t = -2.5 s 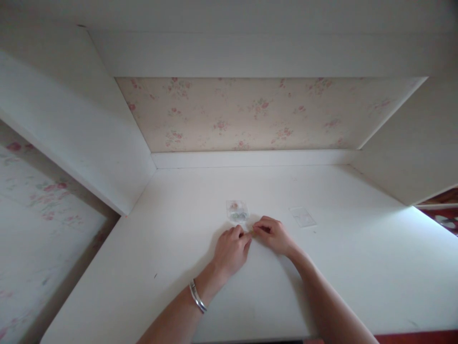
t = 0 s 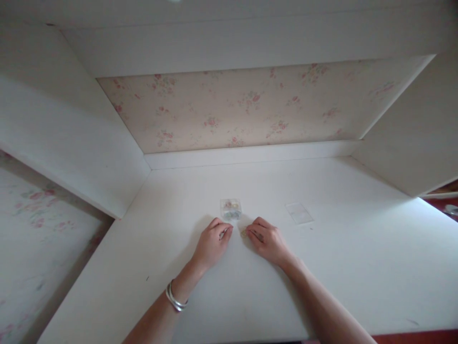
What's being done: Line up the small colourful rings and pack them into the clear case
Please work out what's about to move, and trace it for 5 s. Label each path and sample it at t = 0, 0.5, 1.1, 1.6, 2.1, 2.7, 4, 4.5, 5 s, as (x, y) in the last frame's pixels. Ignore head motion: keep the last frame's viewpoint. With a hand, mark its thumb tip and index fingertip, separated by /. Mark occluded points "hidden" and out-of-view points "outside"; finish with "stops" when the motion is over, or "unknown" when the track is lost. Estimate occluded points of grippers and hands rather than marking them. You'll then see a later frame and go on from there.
small yellow ring: (245, 232) (241, 210) hidden hidden hidden hidden hidden hidden hidden
small pale ring: hidden hidden hidden (241, 231) (243, 229) (240, 234) (242, 222) (242, 203) hidden
left hand: (231, 228)/(234, 230) (241, 239)/(244, 236) (238, 237)/(242, 239) (239, 236)/(240, 234) (242, 236)/(243, 238) (237, 232)/(237, 235) (214, 222)/(216, 223) (213, 225)/(216, 225) (218, 228)/(219, 217)
right hand: (249, 232)/(245, 234) (243, 211)/(240, 211) (243, 208)/(241, 209) (249, 230)/(244, 232) (252, 231)/(244, 231) (247, 237)/(241, 237) (245, 222)/(242, 225) (244, 203)/(242, 204) (292, 219)/(297, 210)

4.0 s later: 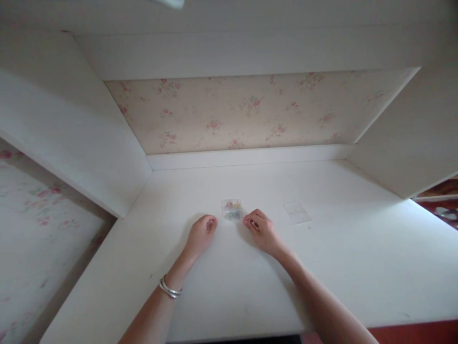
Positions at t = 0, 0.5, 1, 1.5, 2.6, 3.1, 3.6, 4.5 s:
clear plastic lid: (298, 213) (298, 213) (295, 215) (284, 204) (231, 220) (230, 222) (230, 223) (232, 227)
clear plastic ring case: (232, 210) (232, 210) (232, 210) (231, 211) (231, 222) (230, 224) (230, 225) (233, 230)
small pale ring: (243, 221) (243, 202) hidden hidden hidden hidden hidden hidden
left hand: (216, 221)/(217, 223) (215, 224)/(218, 224) (220, 227)/(221, 216) (222, 229)/(228, 218) (231, 237)/(224, 210) (228, 231)/(226, 215) (226, 228)/(226, 217) (224, 226)/(227, 218)
right hand: (246, 221)/(243, 224) (245, 203)/(243, 204) (291, 219)/(296, 210) (292, 207)/(290, 207) (243, 217)/(240, 216) (240, 223)/(240, 212) (239, 223)/(240, 212) (242, 221)/(238, 217)

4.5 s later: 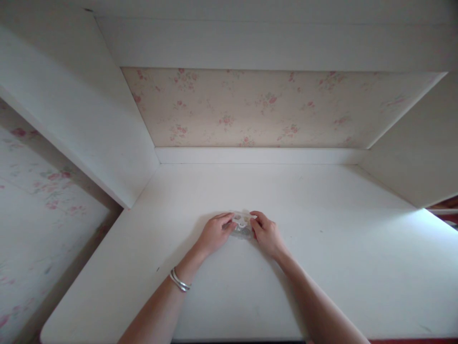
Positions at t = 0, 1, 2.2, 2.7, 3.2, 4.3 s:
left hand: (236, 223)/(238, 215) (243, 247)/(238, 214) (243, 250)/(241, 214) (242, 253)/(241, 216) (241, 252)/(242, 217) (241, 249)/(238, 215)

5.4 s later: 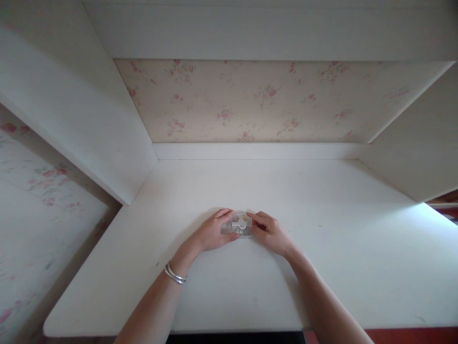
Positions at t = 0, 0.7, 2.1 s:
right hand: (252, 227)/(244, 216) (252, 228)/(247, 214) (251, 237)/(249, 210)

